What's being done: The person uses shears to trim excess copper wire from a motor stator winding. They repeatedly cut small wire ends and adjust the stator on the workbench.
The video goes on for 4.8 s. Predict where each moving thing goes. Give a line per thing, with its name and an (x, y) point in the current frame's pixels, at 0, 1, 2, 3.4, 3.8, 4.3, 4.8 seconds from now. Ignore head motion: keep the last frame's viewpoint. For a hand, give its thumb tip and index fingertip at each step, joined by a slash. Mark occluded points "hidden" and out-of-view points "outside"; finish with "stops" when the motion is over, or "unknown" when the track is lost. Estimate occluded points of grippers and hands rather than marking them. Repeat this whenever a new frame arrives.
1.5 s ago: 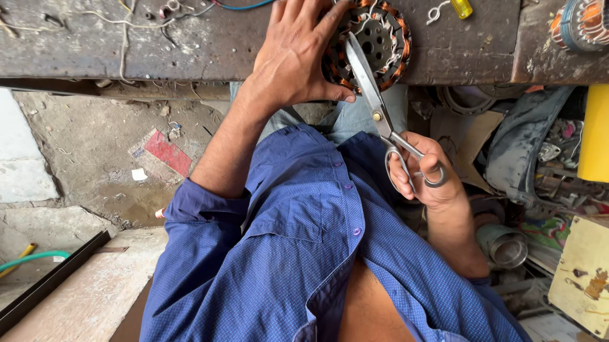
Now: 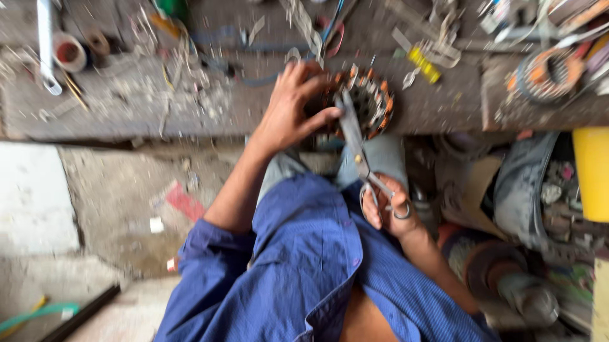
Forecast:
large metal shears: (359, 158) (374, 166) (376, 154) (375, 149) (363, 153) (357, 151) (484, 136)
round black stator with copper windings: (360, 103) (350, 105) (348, 93) stops
left hand: (340, 121)/(335, 81) (335, 99)/(337, 77) (342, 135)/(330, 56) (308, 84)/(304, 73) (306, 81)/(297, 72) (312, 84)/(302, 75) (316, 89)/(307, 75)
right hand: (404, 199)/(369, 194) (397, 215)/(381, 193) (418, 200)/(382, 185) (435, 183)/(384, 186) (428, 175)/(383, 189) (403, 190)/(375, 185) (501, 215)/(439, 164)

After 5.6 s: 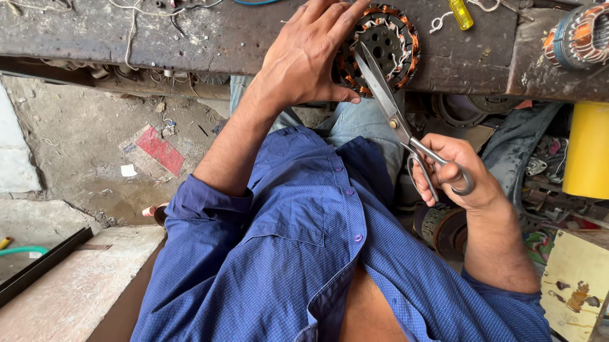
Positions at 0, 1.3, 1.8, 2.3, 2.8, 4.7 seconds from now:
large metal shears: (395, 123) (399, 117) (406, 112) (407, 114) (401, 116) (377, 136)
left hand: (351, 105)/outside (350, 104)/outside (352, 104)/outside (351, 103)/outside (351, 105)/(355, 2) (374, 48)/(363, 8)
right hand: (457, 169)/(418, 164) (465, 154)/(432, 159) (469, 146)/(443, 153) (470, 156)/(441, 155) (462, 155)/(436, 157) (364, 190)/(392, 165)

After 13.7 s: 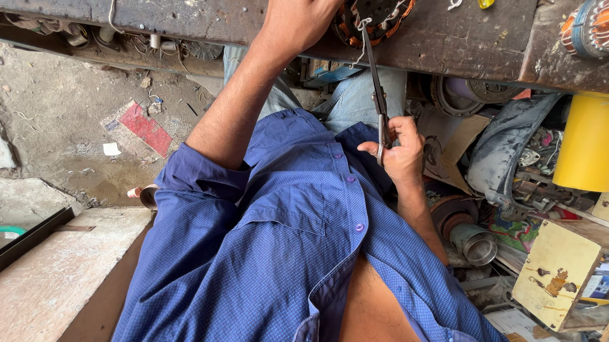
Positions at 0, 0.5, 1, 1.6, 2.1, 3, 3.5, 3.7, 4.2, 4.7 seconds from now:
large metal shears: (379, 98) (387, 101) (420, 95) (444, 22) outside stops
yellow-handled screwdriver: (485, 3) (485, 3) (485, 3) (485, 3) outside (418, 53) (356, 62) (354, 61) (355, 55) (359, 52)
right hand: (360, 148)/(389, 129) (410, 165)/(388, 132) (415, 154)/(415, 129) (442, 80)/(466, 56) (479, 3)/outside (421, 61)/(435, 49) (365, 76)/(375, 64) (366, 76)/(376, 63) (367, 68)/(375, 56) (353, 58)/(368, 41)

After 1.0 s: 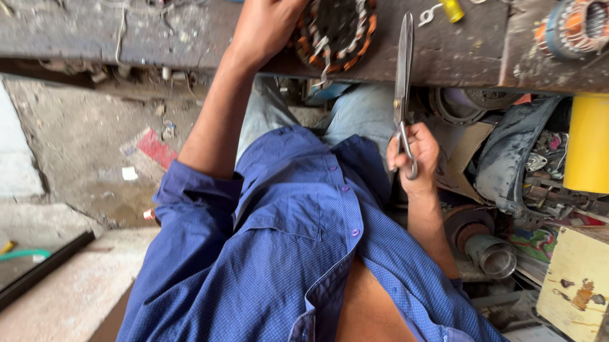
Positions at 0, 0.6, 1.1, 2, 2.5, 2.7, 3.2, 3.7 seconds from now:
large metal shears: (401, 103) (412, 35) (406, 8) stops
yellow-handled screwdriver: (451, 9) (451, 9) outside (381, 65) (325, 76) (323, 76) (324, 70) (330, 67)
left hand: outside (304, 49)/(296, 41) (301, 30)/(294, 33) (271, 21)/(254, 7) unknown
right hand: (399, 158)/(400, 135) (418, 88)/(436, 64) (447, 15)/outside (392, 72)/(404, 60) (342, 88)/(349, 77) (343, 89)/(349, 76) (344, 81)/(348, 70) (332, 73)/(343, 58)

